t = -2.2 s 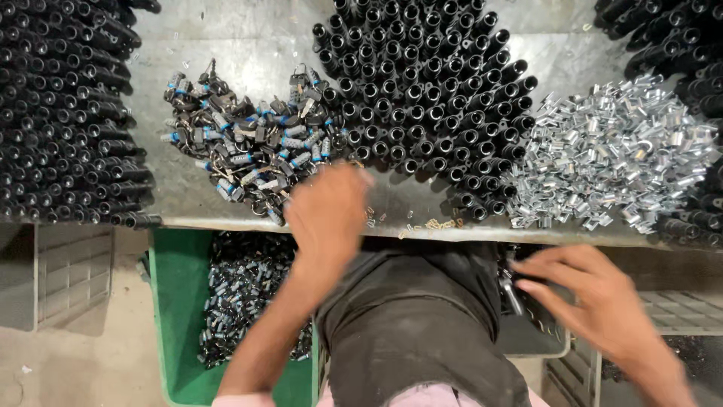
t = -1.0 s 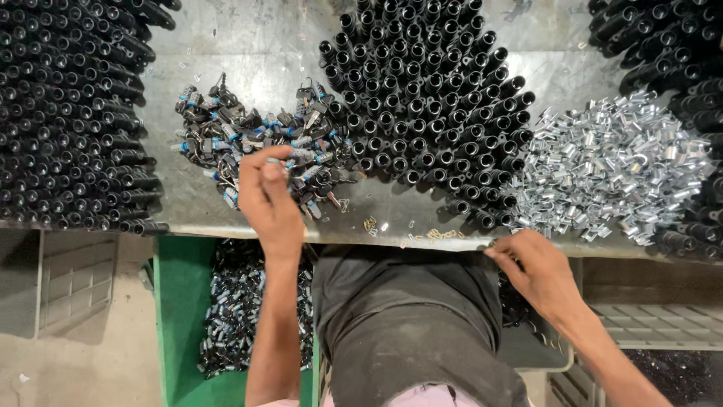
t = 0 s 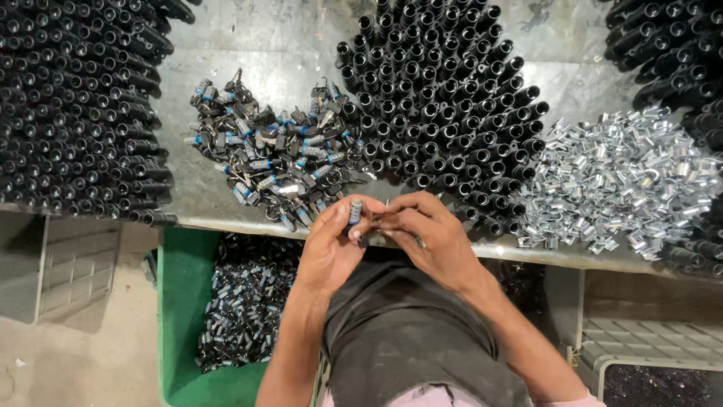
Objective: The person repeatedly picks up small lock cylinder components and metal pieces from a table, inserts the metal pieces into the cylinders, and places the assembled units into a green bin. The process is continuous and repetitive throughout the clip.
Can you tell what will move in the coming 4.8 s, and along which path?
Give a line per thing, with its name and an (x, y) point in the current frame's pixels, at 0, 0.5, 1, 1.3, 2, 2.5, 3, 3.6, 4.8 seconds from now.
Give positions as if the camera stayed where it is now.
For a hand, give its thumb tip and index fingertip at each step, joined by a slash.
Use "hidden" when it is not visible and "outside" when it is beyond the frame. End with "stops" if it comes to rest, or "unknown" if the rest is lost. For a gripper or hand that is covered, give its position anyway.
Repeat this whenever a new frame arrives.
lock cylinder with keys: (356, 215) (394, 220) (399, 236) (414, 234) (442, 241) (435, 248) (424, 244) (470, 246) (427, 245)
black tubular lock housing: (423, 181) (423, 181) (423, 181) (423, 181) (423, 181) (423, 181) (423, 181) (423, 181) (412, 242)
left hand: (343, 198)/(375, 195) (390, 235)/(382, 221) (395, 226)/(398, 224) (408, 237)/(411, 233) (434, 246)/(437, 242) (423, 249)/(431, 246) (417, 241)/(426, 235) (433, 222)/(426, 218) (412, 242)/(428, 230)
right hand: (392, 230)/(389, 221) (441, 237)/(439, 228) (418, 239)/(428, 235) (425, 237)/(434, 235) (457, 239)/(460, 232) (446, 249)/(447, 239) (446, 244)/(449, 235) (475, 245)/(463, 235) (428, 254)/(435, 245)

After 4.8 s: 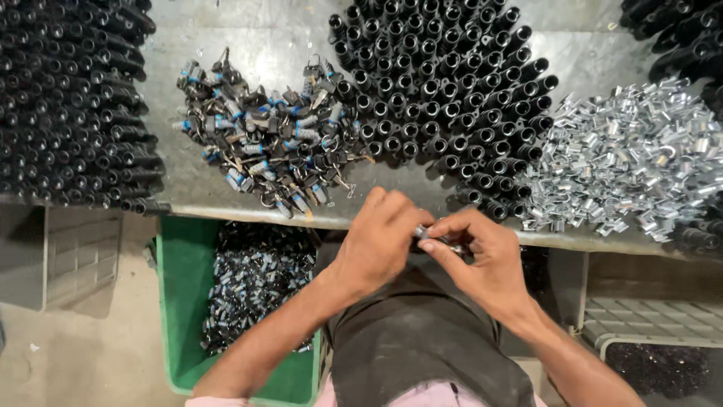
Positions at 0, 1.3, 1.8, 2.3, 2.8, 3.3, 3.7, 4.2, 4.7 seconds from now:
lock cylinder with keys: hidden (309, 189) (373, 219) (406, 229) (424, 228) (417, 212) (427, 235) (501, 286) hidden
black tubular lock housing: (376, 148) (376, 148) (376, 148) (376, 148) (376, 148) (388, 201) (403, 232) (486, 306) hidden
left hand: (412, 232)/(428, 219) (309, 192)/(319, 177) (367, 225)/(372, 213) (395, 235)/(403, 226) (406, 224)/(404, 220) (395, 208)/(389, 184) (400, 228)/(412, 214) (452, 294)/(453, 268) (329, 126)/(317, 118)
right hand: (428, 244)/(436, 234) (414, 243)/(411, 235) (416, 250)/(412, 234) (421, 232)/(427, 226) (425, 230)/(416, 219) (425, 221)/(410, 199) (417, 239)/(421, 226) (499, 291)/(497, 262) (419, 242)/(415, 230)

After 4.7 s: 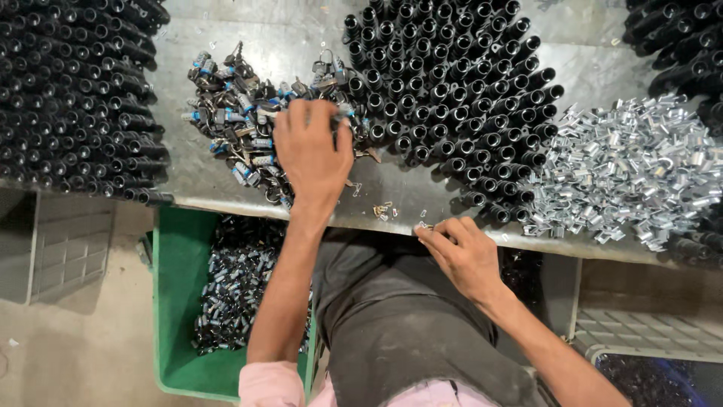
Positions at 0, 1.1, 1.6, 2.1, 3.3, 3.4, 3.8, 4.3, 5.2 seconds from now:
lock cylinder with keys: hidden (469, 227) (447, 218) (433, 234) hidden hidden hidden hidden hidden
black tubular lock housing: (421, 153) (424, 188) (423, 216) (422, 235) hidden hidden hidden hidden hidden
lock cylinder with keys: hidden hidden hidden hidden (365, 209) (394, 232) (421, 235) (473, 226) (435, 233)
black tubular lock housing: (403, 145) (403, 145) (403, 145) (403, 145) (403, 145) (403, 145) (403, 145) (408, 143) (421, 232)
left hand: (343, 124)/(332, 115) (432, 195)/(425, 189) (430, 228)/(431, 208) (421, 239)/(437, 225) (351, 204)/(369, 198) (383, 224)/(395, 218) (409, 235)/(418, 233) (418, 172)/(405, 161) (417, 237)/(435, 223)
right hand: (424, 244)/(421, 231) (473, 226)/(462, 217) (451, 228)/(445, 206) (434, 243)/(450, 235) (432, 242)/(435, 234) (437, 246)/(438, 238) (433, 240)/(438, 232) (467, 232)/(460, 221) (433, 242)/(446, 236)

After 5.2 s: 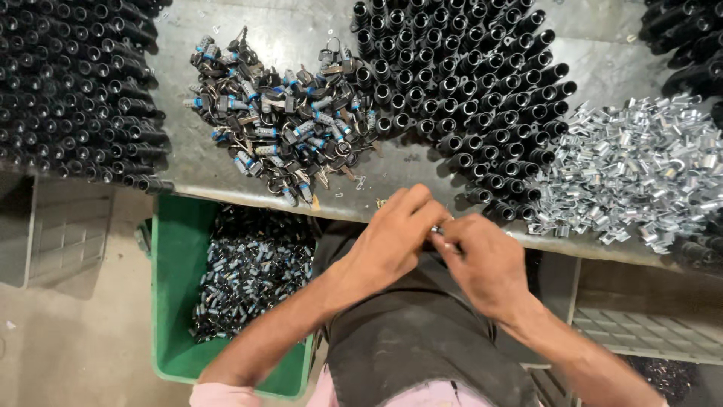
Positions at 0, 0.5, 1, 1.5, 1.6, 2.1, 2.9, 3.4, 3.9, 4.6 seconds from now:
black tubular lock housing: (426, 231) (524, 292) hidden hidden hidden hidden hidden hidden hidden hidden
lock cylinder with keys: hidden hidden hidden (410, 217) (413, 224) (420, 223) (443, 205) (421, 226) (440, 231) hidden
black tubular lock housing: (384, 124) (384, 124) (384, 124) (384, 124) (384, 124) (384, 124) (394, 175) (409, 225) (427, 231) (530, 312)
left hand: (420, 234)/(439, 221) (377, 203)/(387, 189) (308, 122)/(312, 108) (398, 204)/(416, 210) (406, 213)/(417, 217) (409, 227)/(420, 225) (401, 176)/(390, 158) (407, 226)/(427, 206) (410, 241)/(427, 210) (366, 187)/(359, 163)
right hand: (436, 240)/(449, 234) (529, 306)/(531, 270) (454, 241)/(452, 233) (431, 223)/(438, 219) (427, 222)/(436, 217) (433, 229)/(443, 223) (452, 215)/(435, 194) (428, 235)/(428, 221) (426, 236)/(431, 225) (538, 295)/(525, 307)

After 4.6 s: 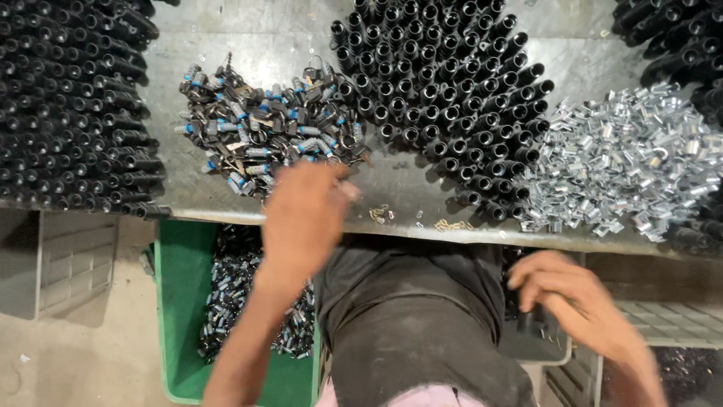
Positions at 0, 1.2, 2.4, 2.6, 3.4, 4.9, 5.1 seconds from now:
lock cylinder with keys: hidden (403, 223) (538, 248) (486, 232) (503, 262) hidden hidden
black tubular lock housing: hidden (468, 194) (472, 200) (471, 210) (489, 261) hidden hidden
left hand: (353, 196)/(343, 172) (396, 226)/(407, 223) (470, 212)/(470, 201) (460, 227)/(459, 211) (453, 284)/(471, 245) (403, 232)/(413, 223) (412, 236)/(419, 227)
right hand: (533, 288)/(522, 301) (435, 223)/(437, 209) (539, 245)/(521, 239) (497, 244)/(486, 220) (480, 274)/(496, 259) (431, 230)/(438, 222) (433, 232)/(437, 221)

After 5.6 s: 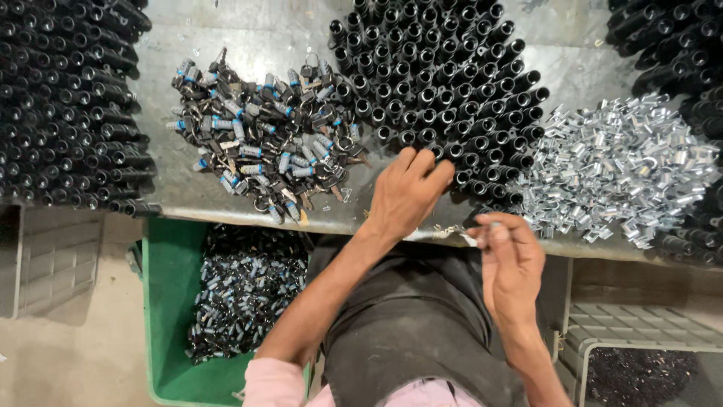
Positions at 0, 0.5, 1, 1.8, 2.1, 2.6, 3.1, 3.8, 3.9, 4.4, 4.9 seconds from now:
lock cylinder with keys: (490, 232) (426, 234) (495, 261) hidden hidden hidden hidden hidden hidden hidden hidden
black tubular lock housing: (436, 155) (414, 234) (483, 262) hidden hidden hidden hidden hidden hidden hidden hidden
lock cylinder with keys: hidden hidden hidden (312, 137) (379, 217) (404, 233) (374, 231) (407, 235) (410, 235) (458, 221) (411, 232)
black tubular lock housing: (384, 133) (384, 133) (384, 133) (384, 133) (384, 133) (384, 133) (384, 133) (384, 133) (384, 133) (381, 135) (394, 229)
left hand: (445, 181)/(444, 173) (414, 238)/(433, 222) (447, 276)/(460, 242) (315, 140)/(306, 138) (363, 206)/(379, 206) (401, 236)/(406, 239) (381, 226)/(374, 223) (396, 243)/(401, 230) (399, 243)/(403, 232) (390, 146)/(379, 140) (400, 236)/(413, 220)
right hand: (499, 228)/(483, 215) (435, 248)/(436, 233) (471, 270)/(483, 252) (425, 247)/(424, 233) (429, 239)/(431, 230) (416, 239)/(425, 231) (419, 245)/(423, 238) (419, 240)/(432, 236) (420, 242)/(433, 236) (459, 223)/(446, 220) (419, 243)/(420, 225)

